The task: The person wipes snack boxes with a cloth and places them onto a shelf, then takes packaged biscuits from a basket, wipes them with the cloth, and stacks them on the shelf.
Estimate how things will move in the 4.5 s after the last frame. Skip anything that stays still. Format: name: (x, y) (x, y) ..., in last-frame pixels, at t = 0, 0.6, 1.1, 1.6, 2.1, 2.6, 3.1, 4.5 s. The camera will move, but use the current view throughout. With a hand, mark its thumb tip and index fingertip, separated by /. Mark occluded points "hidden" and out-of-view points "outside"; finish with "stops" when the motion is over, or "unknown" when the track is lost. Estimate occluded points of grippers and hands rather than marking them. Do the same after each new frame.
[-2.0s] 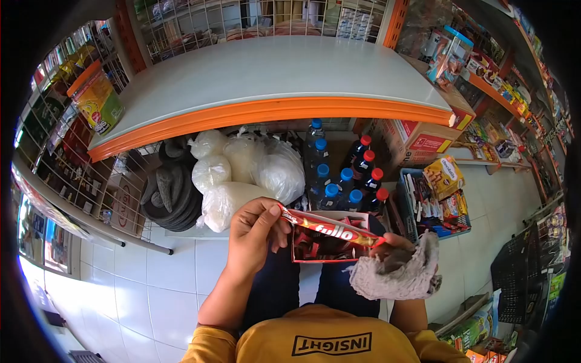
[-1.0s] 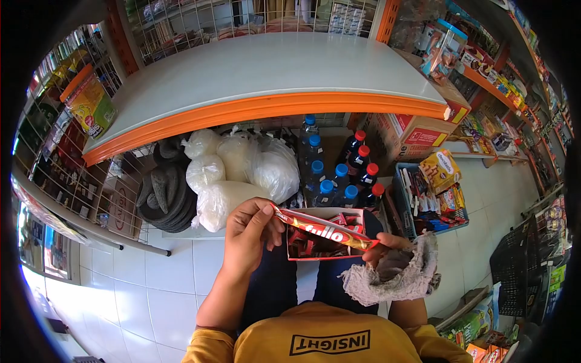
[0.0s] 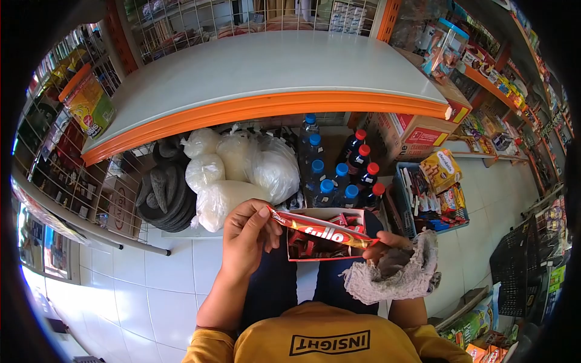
grey cloth: (397, 275) (397, 274) (397, 274) (413, 256) (375, 229) (394, 219) (368, 229) (348, 227)
red Fullo wafer stick: (322, 230) (323, 230) (327, 229) (305, 232) (308, 221) hidden hidden hidden
red Fullo box: (326, 239) (326, 239) (326, 239) (326, 239) (321, 235) (293, 226) (252, 216) (113, 80)
jar with orange lid: (88, 101) (88, 101) (88, 101) (88, 101) (88, 101) (88, 101) (88, 101) (73, 108)
left hand: (262, 208)/(270, 216) (259, 209)/(271, 215) (271, 215)/(275, 211) (304, 242)/(304, 216) (318, 263)/(295, 206) (291, 245)/(260, 201) (249, 245)/(211, 208) (115, 86)/(65, 92)
right hand: (435, 265)/(374, 232) (438, 267)/(374, 231) (437, 262)/(377, 229) (454, 256)/(413, 217) (371, 240)/(377, 213) (390, 246)/(404, 192) (380, 237)/(370, 187) (357, 241)/(357, 202)

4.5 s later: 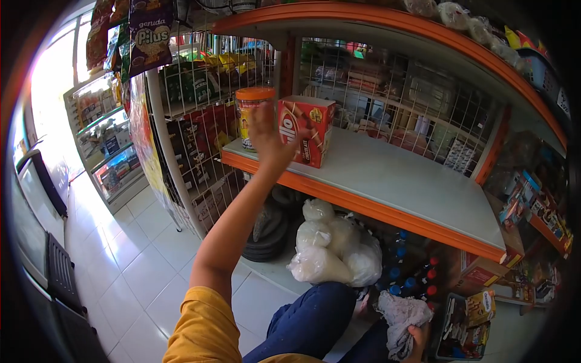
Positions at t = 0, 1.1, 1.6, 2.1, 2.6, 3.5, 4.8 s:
grey cloth: (402, 319) (403, 320) (401, 317) (405, 315) (404, 319) (412, 324) (457, 339)
red Fullo box: (306, 131) (314, 123) (317, 115) (322, 112) stops
jar with orange lid: (253, 116) (273, 110) (273, 110) (273, 110) (282, 103) (284, 102) (296, 111)
left hand: (301, 133)/(263, 102) (331, 145)/(290, 108) (331, 134)/(297, 102) (335, 126)/(302, 98) (291, 118)/(268, 106) (278, 118)/(278, 108) (381, 321)/(389, 312)
right hand: (405, 330)/(416, 305) (416, 324)/(422, 306) (407, 320)/(410, 304) (406, 317)/(410, 302) (407, 323)/(410, 308) (421, 330)/(419, 314) (455, 344)/(473, 333)

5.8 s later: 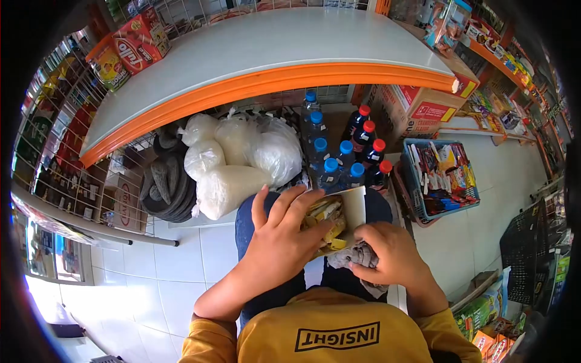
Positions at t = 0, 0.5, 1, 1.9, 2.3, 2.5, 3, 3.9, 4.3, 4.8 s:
grey cloth: (354, 258) (359, 259) (365, 264) (375, 262) (375, 262) (374, 260) stops
yellow Chocolatos box: (332, 221) (318, 212) stops
yellow Chocolatos wafer stick: hidden (309, 213) (311, 220) (338, 234) (340, 233) (342, 231) (339, 228) stops
left hand: (319, 244)/(329, 226) (268, 206)/(273, 194) (264, 219)/(269, 202) (300, 243)/(296, 223) (303, 235)/(297, 218) (300, 231)/(294, 215) (296, 229)/(292, 213) (305, 239)/(295, 213) (305, 241)/(298, 217) (305, 241)/(301, 219)
right hand: (355, 265)/(359, 236) (359, 262)/(365, 234) (372, 276)/(367, 219) (392, 277)/(379, 220) (387, 276)/(379, 222) (387, 275)/(384, 217) (390, 276)/(388, 228) (394, 271)/(382, 228) stops

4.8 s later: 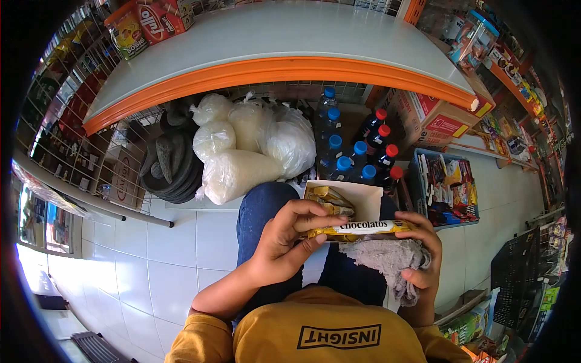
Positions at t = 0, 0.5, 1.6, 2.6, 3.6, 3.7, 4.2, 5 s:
grey cloth: (390, 261) (391, 261) (380, 238) (405, 229) (388, 200) (392, 202) (406, 197) (426, 190)
yellow Chocolatos box: (342, 207) (342, 207) (342, 207) (342, 207) (351, 223) (347, 219) (410, 217) (373, 190)
yellow Chocolatos wafer stick: (358, 228) (359, 228) (373, 199) (272, 226) (339, 228) (341, 228) hidden hidden
left hand: (322, 238)/(323, 214) (323, 238)/(324, 219) (335, 240)/(345, 218) (238, 238)/(250, 222) (333, 250)/(321, 187) (334, 248)/(308, 185) (376, 245)/(376, 171) (358, 193)/(337, 165)
right hand: (406, 276)/(397, 233) (407, 276)/(398, 233) (376, 235)/(396, 210) (423, 224)/(424, 198) (385, 201)/(396, 179) (390, 200)/(399, 182) (425, 204)/(420, 189) (425, 188)/(432, 179)

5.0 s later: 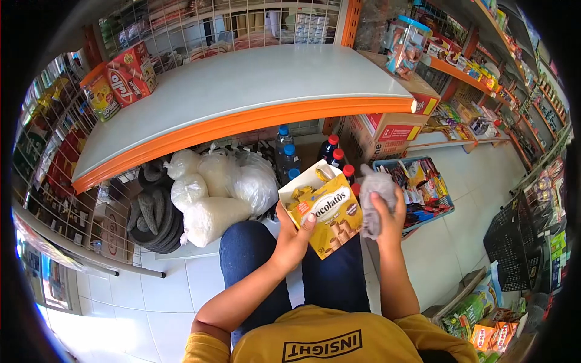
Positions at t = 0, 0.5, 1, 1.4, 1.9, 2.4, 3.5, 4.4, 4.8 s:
grey cloth: (377, 197) (325, 268) (344, 191) (362, 244) (385, 232) (395, 226) (414, 239) (436, 267) (438, 280)
yellow Chocolatos box: (322, 209) (315, 198) (345, 272) (135, 130) (114, 99) (118, 88) (118, 94) stops
blue basket of snacks: (418, 191) (418, 191) (418, 191) (418, 191) (418, 191) (418, 191) (414, 192) (417, 218) (417, 223)
left hand: (311, 214)/(292, 195) (307, 238)/(308, 220) (326, 279)/(322, 222) (100, 142)/(105, 118) (114, 110)/(86, 92) (127, 97)/(101, 79) (212, 206)/(200, 180) (269, 240)/(267, 224) (285, 243)/(287, 227)
right hand: (375, 196)/(381, 186) (334, 240)/(320, 234) (350, 212)/(334, 208) (335, 184)/(318, 180) (349, 189)/(333, 184) (399, 209)/(383, 200) (418, 217)/(415, 227) (434, 252)/(431, 255) (436, 261)/(431, 263)

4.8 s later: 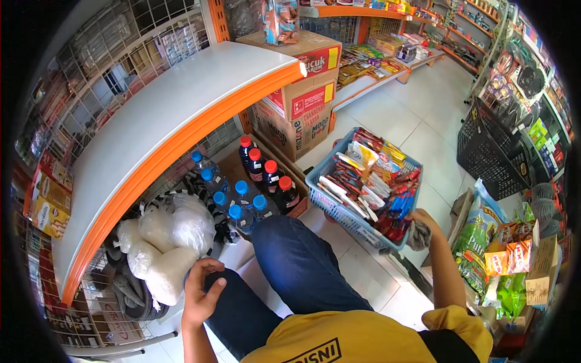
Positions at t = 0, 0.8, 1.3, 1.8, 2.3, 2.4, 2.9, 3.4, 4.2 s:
grey cloth: (418, 235) (383, 246) (351, 268) (339, 235) (220, 278) (176, 281) (154, 259) (208, 246) (194, 260)
blue basket of snacks: (367, 188) (270, 257) (245, 267) stops
Malkist biscuit packet: hidden (248, 211) (211, 234) (211, 237) (141, 253) (158, 254) (186, 273) (182, 277) (185, 281)
left hand: (223, 281)/(218, 265) (205, 316)/(189, 279) (157, 306)/(142, 291) (144, 237)/(145, 231) (94, 238)/(103, 242) (106, 246)/(116, 249) (146, 270)/(158, 228) (139, 282)/(132, 227) (134, 288)/(136, 236)
right hand: (407, 217)/(404, 219) (349, 248)/(343, 238) (314, 268)/(310, 255) (331, 222)/(315, 187) (221, 290)/(199, 204) (174, 302)/(154, 198) (157, 260)/(133, 238) (199, 231)/(203, 191) (193, 259)/(192, 217)

